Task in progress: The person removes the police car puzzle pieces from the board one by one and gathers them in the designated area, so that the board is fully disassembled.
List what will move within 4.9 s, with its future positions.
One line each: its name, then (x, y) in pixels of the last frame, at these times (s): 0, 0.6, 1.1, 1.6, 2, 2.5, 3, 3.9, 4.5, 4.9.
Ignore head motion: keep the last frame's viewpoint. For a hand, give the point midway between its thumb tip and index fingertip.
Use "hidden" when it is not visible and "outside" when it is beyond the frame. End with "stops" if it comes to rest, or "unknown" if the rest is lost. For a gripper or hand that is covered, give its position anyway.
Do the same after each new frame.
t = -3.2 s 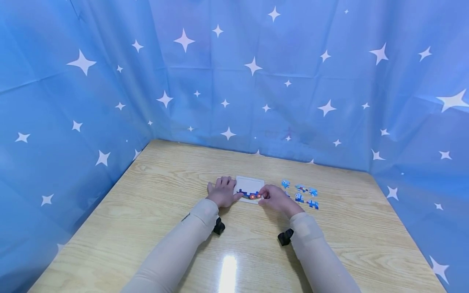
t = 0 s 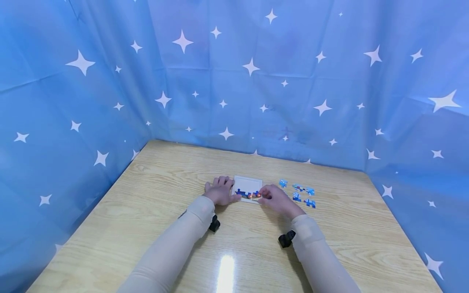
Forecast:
blue and red puzzle piece: (257, 195) (262, 195) (267, 196) (279, 197) (287, 200) (300, 204) (310, 210) stops
right hand: (265, 198) (269, 198) (275, 200) (286, 202) (295, 205) (307, 209) (317, 216) (320, 217) (288, 199) (263, 198)

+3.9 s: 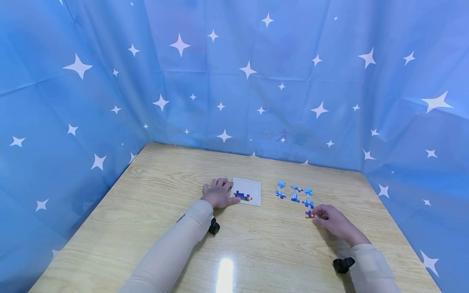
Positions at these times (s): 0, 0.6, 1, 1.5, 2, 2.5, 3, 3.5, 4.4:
right hand: (318, 217) (287, 200) (262, 199) (254, 199) (254, 199) (254, 199) (254, 199) (252, 198) (260, 199)

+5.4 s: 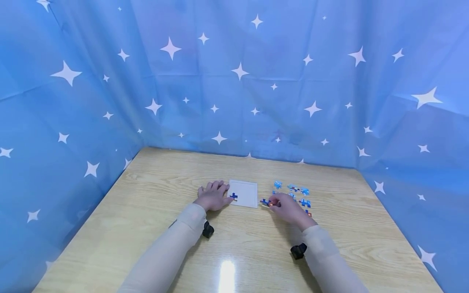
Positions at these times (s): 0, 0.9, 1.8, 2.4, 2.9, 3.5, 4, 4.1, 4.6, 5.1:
dark blue and orange puzzle piece: (267, 203) (286, 208) (292, 211) stops
right hand: (275, 206) (295, 211) (301, 213) (280, 203) (249, 200) (241, 200) stops

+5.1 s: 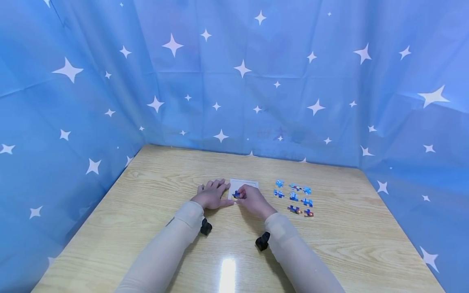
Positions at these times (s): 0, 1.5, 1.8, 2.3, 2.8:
dark blue corner puzzle piece: (237, 195) (258, 196) (264, 198) (272, 200) (278, 204)
right hand: (242, 198) (263, 200) (270, 201) (278, 204) (284, 207)

